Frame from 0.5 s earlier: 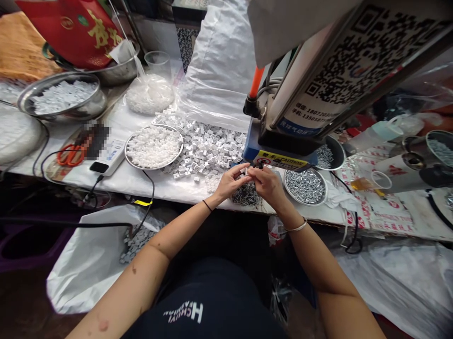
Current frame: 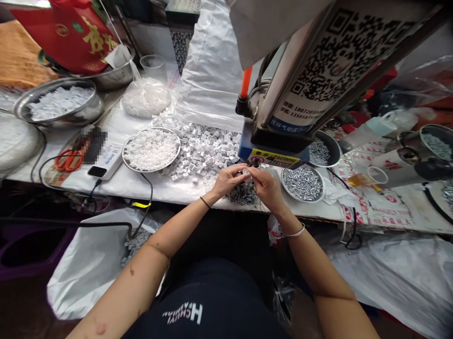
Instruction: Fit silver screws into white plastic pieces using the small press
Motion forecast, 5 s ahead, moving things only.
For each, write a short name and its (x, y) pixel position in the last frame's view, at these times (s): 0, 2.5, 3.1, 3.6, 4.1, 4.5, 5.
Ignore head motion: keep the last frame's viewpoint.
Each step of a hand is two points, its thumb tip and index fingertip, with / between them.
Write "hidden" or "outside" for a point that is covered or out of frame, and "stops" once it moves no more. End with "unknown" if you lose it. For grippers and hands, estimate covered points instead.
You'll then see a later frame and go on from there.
silver screw: hidden hidden hidden (253, 194) (263, 188) (246, 189) (238, 196)
left hand: (248, 175)/(249, 169) (245, 170)/(243, 171) (241, 188)/(240, 190) (241, 188)/(241, 191) (244, 191)/(243, 188) (244, 193)/(243, 189) (211, 183)/(213, 180)
right hand: (256, 176)/(247, 168) (259, 182)/(257, 176) (294, 184)/(294, 187) (254, 195)/(254, 194) (266, 188)/(267, 186) (248, 190)/(252, 191) (241, 198)/(240, 197)

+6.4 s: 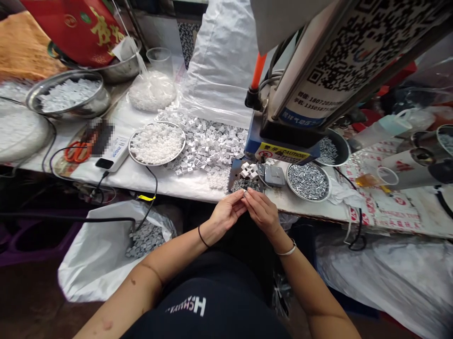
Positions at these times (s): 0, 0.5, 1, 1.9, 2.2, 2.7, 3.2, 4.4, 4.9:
white plastic piece: (245, 191) (256, 166) (251, 165) (253, 168) (250, 167) hidden hidden hidden hidden
bunch of white plastic pieces: (248, 170) (248, 170) (248, 170) (250, 172) (251, 173) (240, 180) hidden hidden hidden
left hand: (242, 192)/(242, 192) (248, 176)/(245, 162) (251, 177)/(251, 161) (253, 172)/(253, 166) (255, 173)/(254, 165) (243, 187)/(245, 179) (150, 229)/(153, 222) (215, 162)/(215, 160) (236, 177)/(237, 176)
right hand: (245, 202)/(240, 196) (259, 170)/(256, 168) (254, 168)/(250, 168) (274, 184)/(266, 171) (274, 193)/(268, 179) (249, 187)/(246, 182) (246, 180)/(244, 183) (257, 182)/(258, 182) (253, 187)/(253, 183)

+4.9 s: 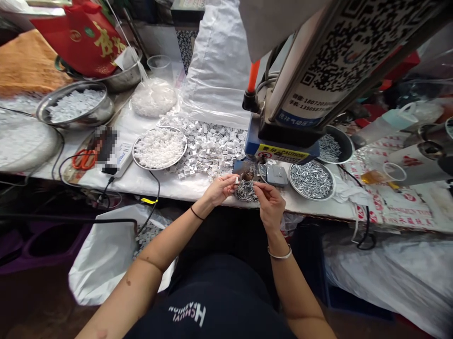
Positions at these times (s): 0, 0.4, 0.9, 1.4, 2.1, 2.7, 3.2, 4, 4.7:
silver screw: (253, 184) (262, 191) (262, 192) (248, 185) (252, 183) (255, 183) (261, 184) (268, 185) (270, 198)
left hand: (238, 178)/(239, 177) (237, 180)/(237, 178) (244, 182)/(243, 185) (247, 185)/(246, 187) (246, 185)/(251, 184) (225, 180)/(226, 181) (225, 179)/(224, 182) (229, 178)/(226, 176) (226, 177)/(222, 176)
right hand: (254, 188)/(255, 184) (265, 193)/(266, 191) (263, 194)/(264, 192) (251, 185)/(249, 184) (255, 185)/(252, 185) (256, 183)/(255, 182) (263, 184)/(262, 184) (269, 186)/(269, 184) (271, 198)/(271, 195)

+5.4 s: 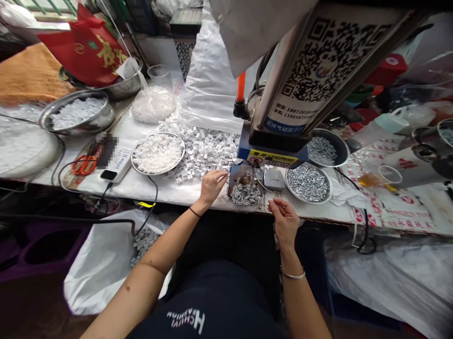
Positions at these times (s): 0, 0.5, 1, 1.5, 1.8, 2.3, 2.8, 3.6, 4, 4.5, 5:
white plastic piece: hidden hidden hidden (239, 193) (242, 200) (244, 200) (244, 201) (250, 171) (249, 171) (249, 171) (250, 167)
silver screw: (270, 202) (265, 203) (257, 203) (245, 193) (244, 196) hidden hidden hidden hidden hidden hidden
left hand: (229, 176)/(230, 174) (249, 175)/(252, 176) (225, 179)/(226, 176) (238, 195)/(240, 191) (240, 200)/(241, 182) (242, 199)/(243, 187) (242, 200)/(243, 187) (248, 180)/(248, 167) (250, 178)/(252, 167) (251, 178)/(250, 176) (248, 170)/(250, 169)
right hand: (271, 202)/(273, 199) (266, 204)/(267, 201) (259, 206)/(262, 201) (248, 196)/(248, 194) (245, 196)/(244, 195) (246, 196)/(245, 196) (246, 207)/(242, 202) (253, 172)/(250, 170) (251, 175)/(244, 176) (275, 196)/(268, 183) (298, 186)/(299, 186)

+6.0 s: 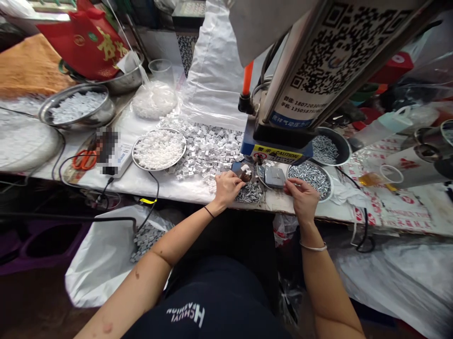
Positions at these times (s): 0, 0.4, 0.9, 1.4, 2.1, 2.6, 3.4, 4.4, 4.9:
white plastic piece: hidden hidden hidden hidden hidden hidden (228, 178) (239, 188) (250, 176)
silver screw: (285, 182) (263, 191) (262, 194) (264, 195) (256, 191) (256, 188) (250, 191) (241, 187) hidden
left hand: (245, 182)/(243, 185) (243, 185)/(245, 186) (241, 183)/(242, 185) (253, 184)/(251, 184) (245, 190)/(246, 185) (246, 191)/(245, 184) (228, 181)/(231, 178) (238, 184)/(238, 185) (240, 175)/(241, 174)
right hand: (287, 180)/(287, 179) (263, 197)/(263, 191) (264, 197)/(264, 193) (265, 200)/(268, 193) (257, 195)/(256, 191) (255, 191)/(251, 190) (253, 194)/(248, 188) (243, 189)/(238, 187) (253, 181)/(249, 177)

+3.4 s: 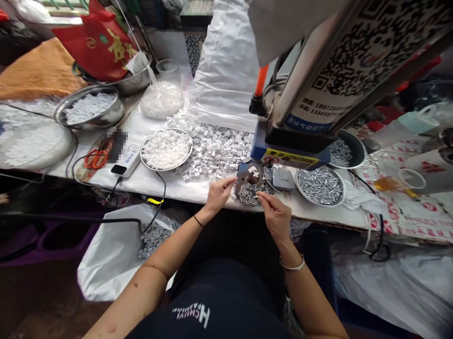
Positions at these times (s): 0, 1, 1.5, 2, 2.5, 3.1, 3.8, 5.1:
white plastic piece: (234, 180) (247, 191) (258, 180) (256, 171) (259, 171) (258, 168) (260, 164) hidden
silver screw: (258, 195) (248, 190) hidden hidden hidden hidden hidden hidden
left hand: (235, 183)/(238, 181) (246, 187)/(245, 188) (248, 178)/(248, 177) (254, 169)/(257, 167) (260, 178)/(262, 170) (260, 176)/(260, 170) (257, 167)/(258, 165) (248, 185)/(246, 188)
right hand: (260, 198)/(256, 192) (251, 192)/(246, 190) (261, 184)/(257, 180) (260, 173)/(255, 172) (277, 180)/(269, 170) (278, 183)/(273, 176) (313, 188)/(313, 191) (298, 188)/(295, 185)

